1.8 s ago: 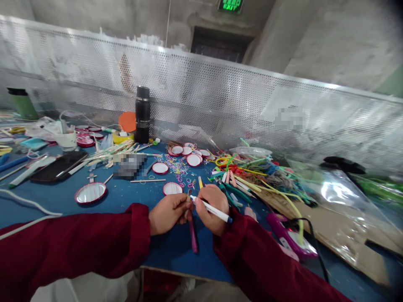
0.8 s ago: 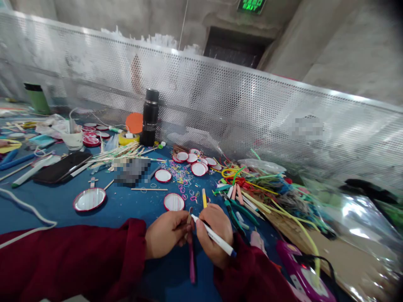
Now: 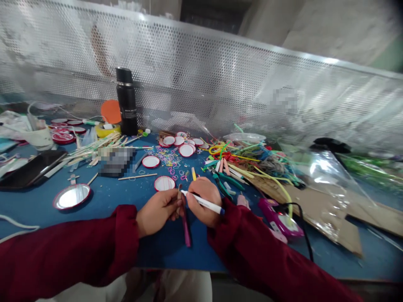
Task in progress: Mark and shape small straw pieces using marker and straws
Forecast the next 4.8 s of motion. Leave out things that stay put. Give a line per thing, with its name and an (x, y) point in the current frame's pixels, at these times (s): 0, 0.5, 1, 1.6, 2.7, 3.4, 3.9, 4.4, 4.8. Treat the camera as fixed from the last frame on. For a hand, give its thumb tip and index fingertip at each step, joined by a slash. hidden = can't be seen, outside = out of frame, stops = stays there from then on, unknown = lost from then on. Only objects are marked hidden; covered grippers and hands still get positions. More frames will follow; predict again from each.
right hand: (187, 193)/(191, 200) (187, 193)/(191, 194) (184, 195)/(187, 195) (186, 196)/(187, 196) (189, 196)/(189, 197) (186, 197)/(187, 199) (187, 196)/(187, 198) (187, 195)/(188, 198) (190, 187)/(190, 186)

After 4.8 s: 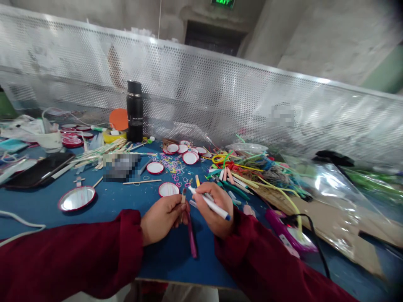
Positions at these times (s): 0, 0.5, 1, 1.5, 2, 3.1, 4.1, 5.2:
white marker with blue end: (209, 203) (154, 168) (138, 157) (183, 153) (212, 206) (208, 216) stops
left hand: (189, 202)/(187, 214) (188, 209)/(192, 224) (185, 206)/(191, 221) (190, 205)/(193, 218) (195, 206)/(189, 220) (193, 205)/(187, 218) stops
right hand: (197, 193)/(197, 192) (144, 167)/(145, 166) (131, 156)/(131, 155) (172, 147)/(169, 147) (201, 198)/(201, 198) (195, 205)/(197, 209) stops

